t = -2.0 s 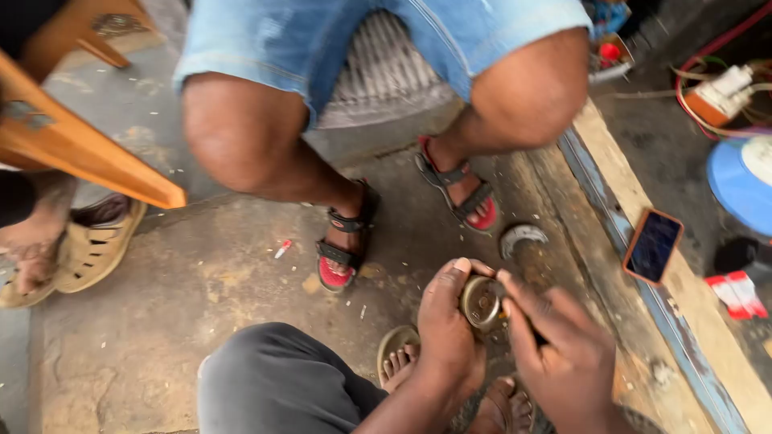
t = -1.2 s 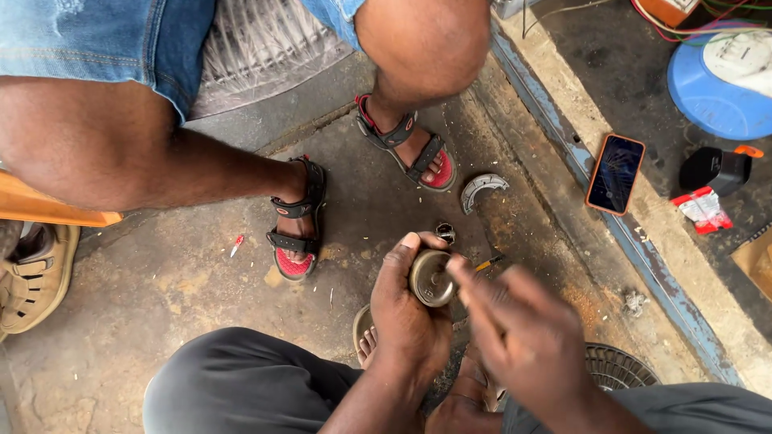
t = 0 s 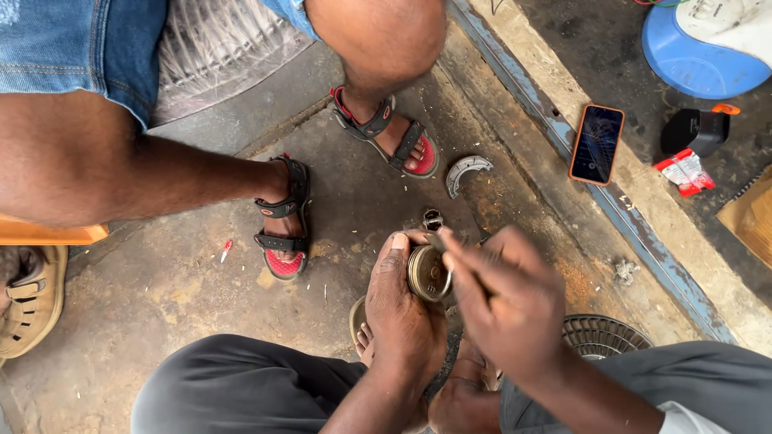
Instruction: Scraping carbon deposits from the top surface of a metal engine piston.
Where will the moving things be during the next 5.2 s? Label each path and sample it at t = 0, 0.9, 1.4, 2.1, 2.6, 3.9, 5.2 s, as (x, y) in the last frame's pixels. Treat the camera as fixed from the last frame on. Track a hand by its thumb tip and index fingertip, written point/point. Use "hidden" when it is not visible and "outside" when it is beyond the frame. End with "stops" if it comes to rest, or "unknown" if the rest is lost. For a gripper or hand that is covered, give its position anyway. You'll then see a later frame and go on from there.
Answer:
metal engine piston: (428, 272) (428, 278) (431, 285) (435, 285) (433, 286) (422, 288) (423, 282)
yellow utility knife: (478, 282) (481, 298) (476, 316) (490, 310) (491, 307) (478, 319) (472, 325)
left hand: (390, 245)/(417, 242) (397, 244)/(435, 249) (401, 245)/(438, 257) (406, 245)/(443, 254) (405, 245)/(441, 254) (402, 255)/(418, 251) (401, 251)/(422, 245)
right hand: (452, 259)/(449, 230) (452, 268)/(453, 254) (453, 278)/(459, 259) (453, 277)/(458, 268) (454, 271)/(455, 259) (442, 291)/(440, 271) (436, 295)/(439, 289)

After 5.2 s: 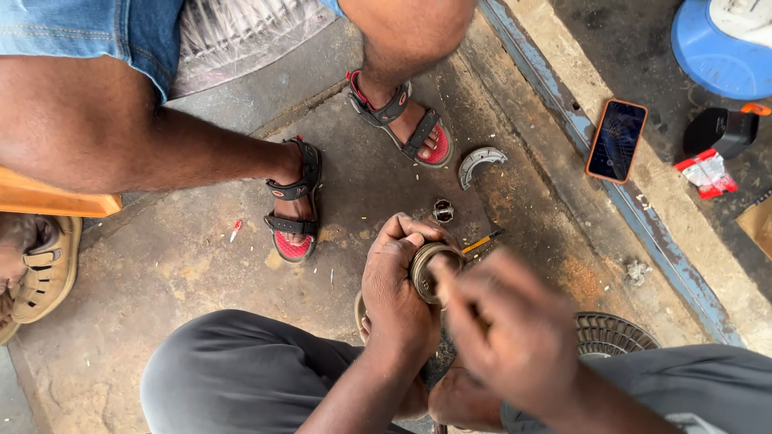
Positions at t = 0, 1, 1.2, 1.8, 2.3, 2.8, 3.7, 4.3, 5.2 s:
metal engine piston: (431, 271) (434, 266) (435, 266) (390, 238) (434, 260) (435, 269) (447, 263) (445, 261) (415, 246)
yellow utility knife: (480, 317) (485, 279) (488, 297) (525, 258) (496, 278) (485, 296) (485, 311) (487, 306) (478, 299)
left hand: (409, 239)/(431, 234) (405, 224)/(452, 237) (404, 228)/(454, 238) (357, 204)/(401, 206) (402, 224)/(449, 224) (409, 231)/(457, 243) (425, 228)/(464, 239) (416, 224)/(460, 236) (376, 202)/(417, 212)
right hand: (444, 285)/(447, 278) (461, 261)/(468, 247) (457, 273)/(461, 264) (526, 210)/(533, 197) (464, 243)/(468, 227) (452, 265)/(457, 258) (456, 289)/(452, 270) (454, 275)/(448, 259) (454, 277)/(454, 267)

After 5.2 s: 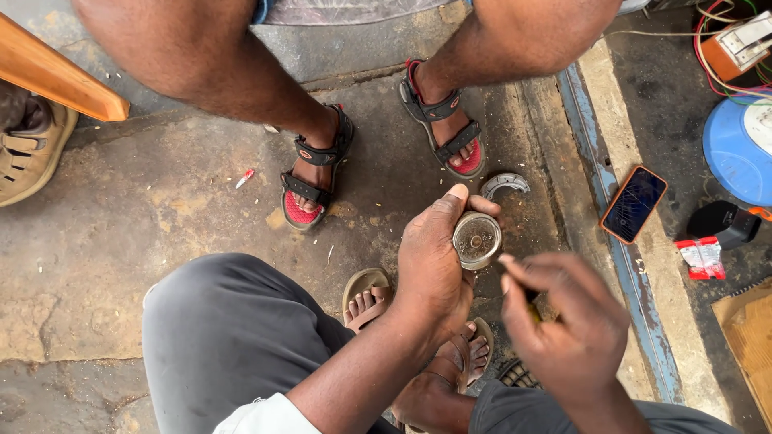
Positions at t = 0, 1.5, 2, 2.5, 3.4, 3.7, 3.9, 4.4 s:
yellow utility knife: (531, 305) (539, 290) (533, 299) (538, 296) (545, 294) (529, 302) (538, 290) (534, 308)
left hand: (450, 187)/(488, 209) (447, 188)/(487, 211) (439, 187)/(475, 209) (434, 187)/(469, 208) (432, 186)/(468, 209) (432, 185)/(469, 211) (434, 188)/(467, 210) (437, 196)/(475, 217)
right hand: (508, 279)/(514, 269) (514, 268)/(522, 246) (495, 273)/(502, 266) (498, 269)/(505, 267) (506, 266)/(517, 262) (492, 272)/(501, 266) (502, 264)/(510, 265) (564, 250)/(565, 240)

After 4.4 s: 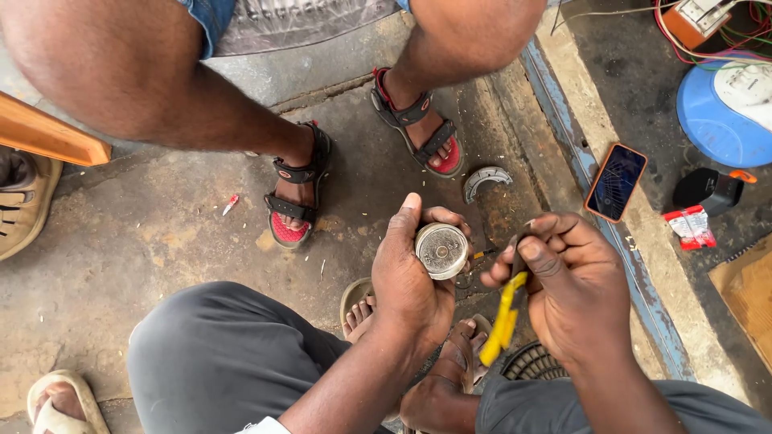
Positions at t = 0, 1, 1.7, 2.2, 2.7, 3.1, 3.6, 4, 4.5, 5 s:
yellow utility knife: (509, 301) (519, 279) (517, 284) (495, 299) (502, 298) (503, 294) (499, 302) (504, 296) (549, 262) (522, 286)
left hand: (403, 200)/(443, 216) (404, 199)/(442, 211) (400, 197)/(438, 214) (399, 197)/(436, 214) (400, 196)/(442, 219) (399, 197)/(436, 216) (398, 198)/(438, 219) (400, 199)/(438, 217) (427, 205)/(458, 217) (429, 223)/(445, 212)
right hand: (532, 241)/(533, 230) (484, 266)/(491, 259) (481, 260)/(490, 262) (459, 279)/(469, 275) (464, 282)/(470, 277) (465, 273)/(474, 268) (464, 281)/(473, 279) (468, 274)/(477, 271) (522, 240)/(530, 233) (486, 264)/(495, 257)

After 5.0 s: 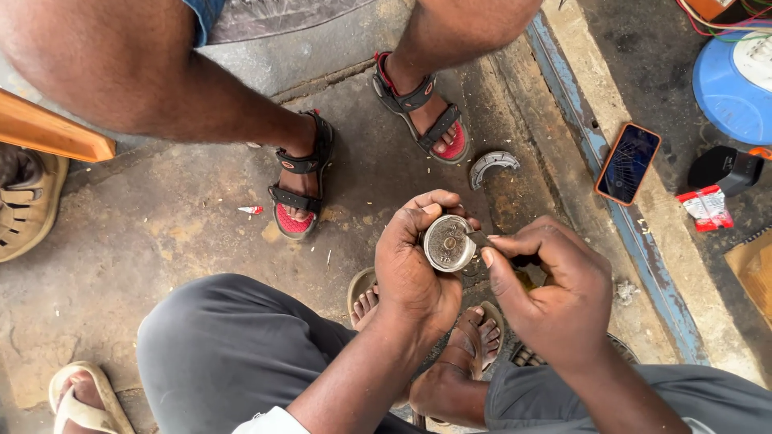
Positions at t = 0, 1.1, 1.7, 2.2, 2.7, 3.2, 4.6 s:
yellow utility knife: (526, 274) (511, 275) (554, 265) (533, 277) (533, 282) stops
right hand: (489, 253)/(498, 245) (479, 259)/(492, 259) (517, 249)/(529, 240) (490, 263)/(499, 244) (488, 258)/(497, 245) stops

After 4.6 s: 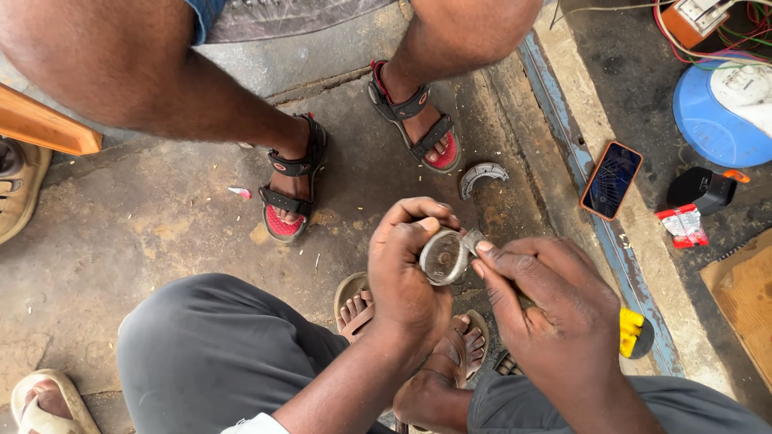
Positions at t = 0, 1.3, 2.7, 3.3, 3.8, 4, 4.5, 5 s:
metal engine piston: (444, 257) (440, 257) (438, 260) (431, 263) (423, 263) (428, 259) (435, 261) (446, 267)
yellow utility knife: (531, 294) (538, 302) (537, 300) (516, 312) (509, 307) (519, 292) stops
left hand: (425, 229)/(438, 214) (422, 229)/(435, 214) (421, 232)/(432, 215) (415, 228)/(427, 219) (405, 232)/(414, 222) (410, 229)/(419, 218) (415, 231)/(425, 219) (427, 240)/(437, 225)
right hand: (481, 265)/(491, 253) (489, 274)/(495, 254) (486, 277)/(492, 258) (468, 299)/(472, 271) (453, 301)/(456, 270) (470, 275)/(477, 249) (473, 281)/(476, 261) (480, 278)/(487, 257)

